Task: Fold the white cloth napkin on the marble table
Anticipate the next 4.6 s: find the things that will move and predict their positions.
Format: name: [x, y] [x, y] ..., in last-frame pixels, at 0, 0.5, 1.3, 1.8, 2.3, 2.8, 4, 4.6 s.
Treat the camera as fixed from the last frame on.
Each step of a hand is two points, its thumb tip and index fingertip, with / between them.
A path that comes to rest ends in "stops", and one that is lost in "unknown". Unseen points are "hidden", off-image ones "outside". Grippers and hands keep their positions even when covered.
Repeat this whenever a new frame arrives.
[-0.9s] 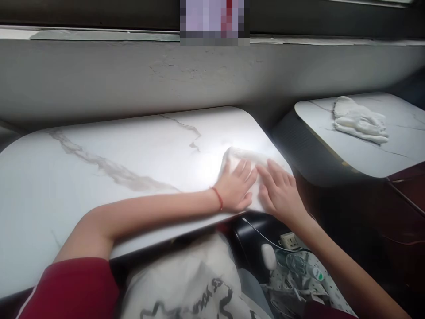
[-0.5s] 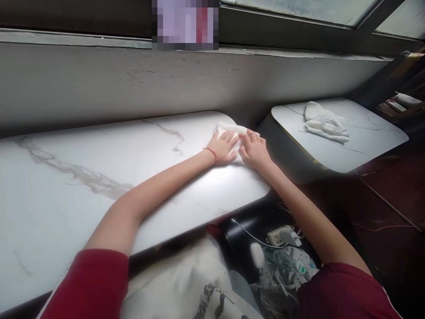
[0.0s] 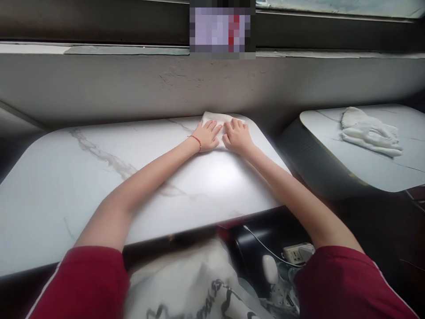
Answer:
folded white cloth napkin: [220, 129] [222, 186] [171, 135] [158, 183] [115, 143] [89, 187] [110, 198] [141, 142]
left hand: [217, 141]/[221, 127] [216, 208]/[224, 184] [167, 148]/[171, 134] [155, 200]/[160, 177] [112, 153]/[113, 139] [79, 187]/[82, 185] [109, 209]/[109, 205] [139, 152]/[138, 146]
right hand: [225, 135]/[224, 128] [231, 199]/[224, 175] [177, 141]/[176, 132] [165, 189]/[162, 171] [122, 144]/[120, 136] [90, 189]/[93, 172] [110, 205]/[112, 181] [144, 149]/[141, 137]

